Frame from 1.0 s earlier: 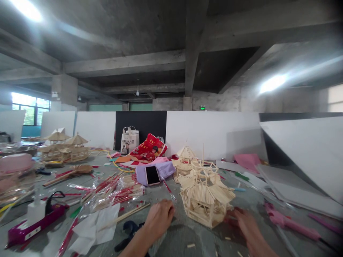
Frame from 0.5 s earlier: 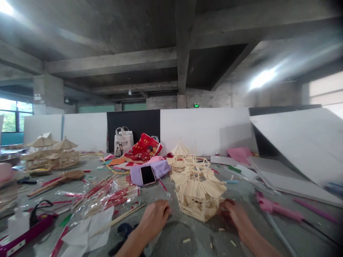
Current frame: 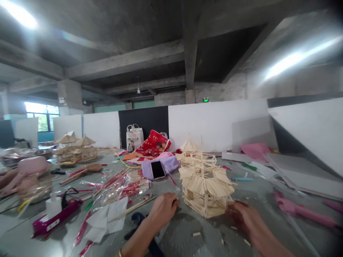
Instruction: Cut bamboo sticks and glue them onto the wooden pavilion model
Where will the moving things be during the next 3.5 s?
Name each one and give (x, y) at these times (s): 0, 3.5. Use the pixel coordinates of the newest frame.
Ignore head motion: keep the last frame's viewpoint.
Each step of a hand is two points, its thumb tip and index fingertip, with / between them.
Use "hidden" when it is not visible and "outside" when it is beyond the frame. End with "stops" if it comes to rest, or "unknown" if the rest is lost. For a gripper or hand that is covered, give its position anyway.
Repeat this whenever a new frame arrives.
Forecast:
left hand: (177, 201)/(177, 206) (194, 202)/(193, 196)
right hand: (228, 204)/(230, 201) (241, 196)/(241, 197)

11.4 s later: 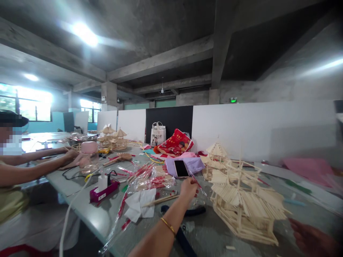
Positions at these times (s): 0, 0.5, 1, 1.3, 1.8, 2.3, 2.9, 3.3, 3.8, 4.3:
left hand: (200, 182)/(199, 182) (196, 181)/(195, 180) (199, 186)/(199, 191) (199, 181)/(198, 190) (224, 240)/(223, 237) (230, 240)/(232, 241) (237, 223)/(235, 224) (226, 192)/(225, 193) (239, 193)/(235, 193) (212, 172)/(207, 171)

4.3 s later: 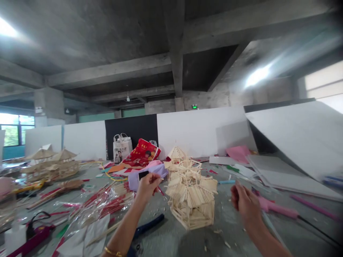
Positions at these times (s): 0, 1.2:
left hand: (163, 178)/(160, 178) (164, 187)/(164, 186)

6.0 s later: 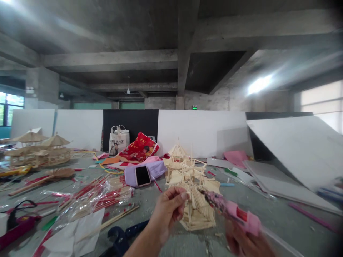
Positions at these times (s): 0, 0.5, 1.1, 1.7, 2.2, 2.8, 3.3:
pink hot glue gun: (234, 212) (275, 198) (278, 201) (280, 201) (281, 201) (283, 201) (284, 200)
left hand: (187, 193)/(185, 196) (166, 180)/(168, 179) (164, 183)/(167, 182) stops
right hand: (229, 220)/(235, 247) (266, 195)/(263, 219) (264, 197)/(264, 226) (267, 198)/(267, 227) (267, 198)/(267, 225) (269, 196)/(270, 226) (271, 196)/(270, 225)

